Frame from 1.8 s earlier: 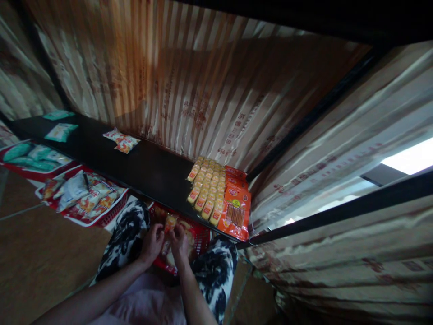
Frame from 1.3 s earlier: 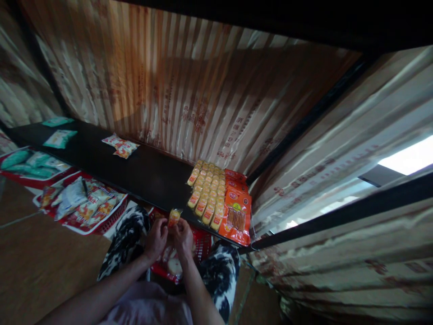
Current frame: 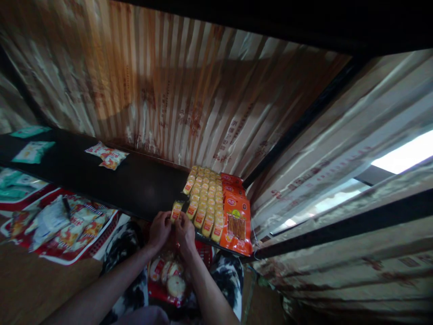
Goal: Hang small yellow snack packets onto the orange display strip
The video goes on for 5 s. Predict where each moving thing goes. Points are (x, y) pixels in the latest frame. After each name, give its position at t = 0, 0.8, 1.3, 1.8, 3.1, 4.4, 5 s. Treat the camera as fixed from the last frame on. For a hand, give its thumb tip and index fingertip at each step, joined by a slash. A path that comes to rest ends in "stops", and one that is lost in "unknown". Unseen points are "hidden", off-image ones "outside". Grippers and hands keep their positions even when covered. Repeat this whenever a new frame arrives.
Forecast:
small yellow snack packet: (176, 211) (178, 205) (180, 200) (183, 193) (185, 191) (187, 192) (191, 187)
left hand: (167, 220)/(172, 215) (171, 210)/(174, 210) (172, 207)/(176, 205) (175, 200)/(180, 199) (179, 193)/(183, 194) (183, 195)/(181, 194) (190, 192)/(189, 185)
right hand: (179, 220)/(175, 213) (176, 213)/(174, 212) (178, 207)/(174, 208) (180, 201)/(180, 196) (180, 202)/(183, 193) (195, 204)/(195, 191) (195, 199)/(196, 190)

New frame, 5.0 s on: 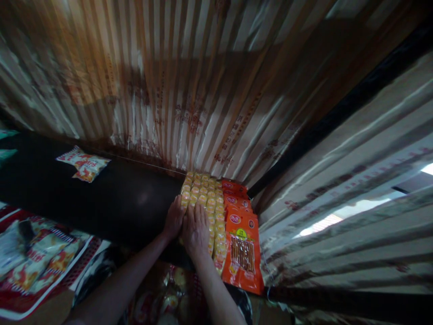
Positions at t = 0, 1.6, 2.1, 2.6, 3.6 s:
right hand: (188, 218)/(190, 206) (202, 202)/(208, 191) (201, 200)/(206, 191) (202, 200)/(206, 190) (196, 216)/(197, 203)

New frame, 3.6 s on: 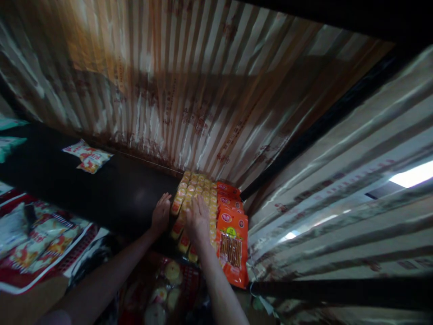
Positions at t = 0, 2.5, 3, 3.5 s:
left hand: (165, 205)/(170, 199) (137, 300)/(146, 290) (120, 289)/(129, 274) (133, 286)/(138, 278)
right hand: (190, 210)/(192, 198) (147, 299)/(143, 297) unknown

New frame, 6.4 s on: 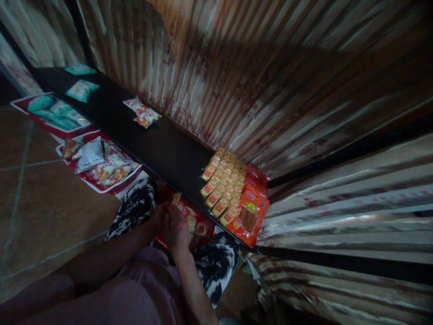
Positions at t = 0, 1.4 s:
right hand: (169, 215)/(165, 206) (183, 212)/(180, 204)

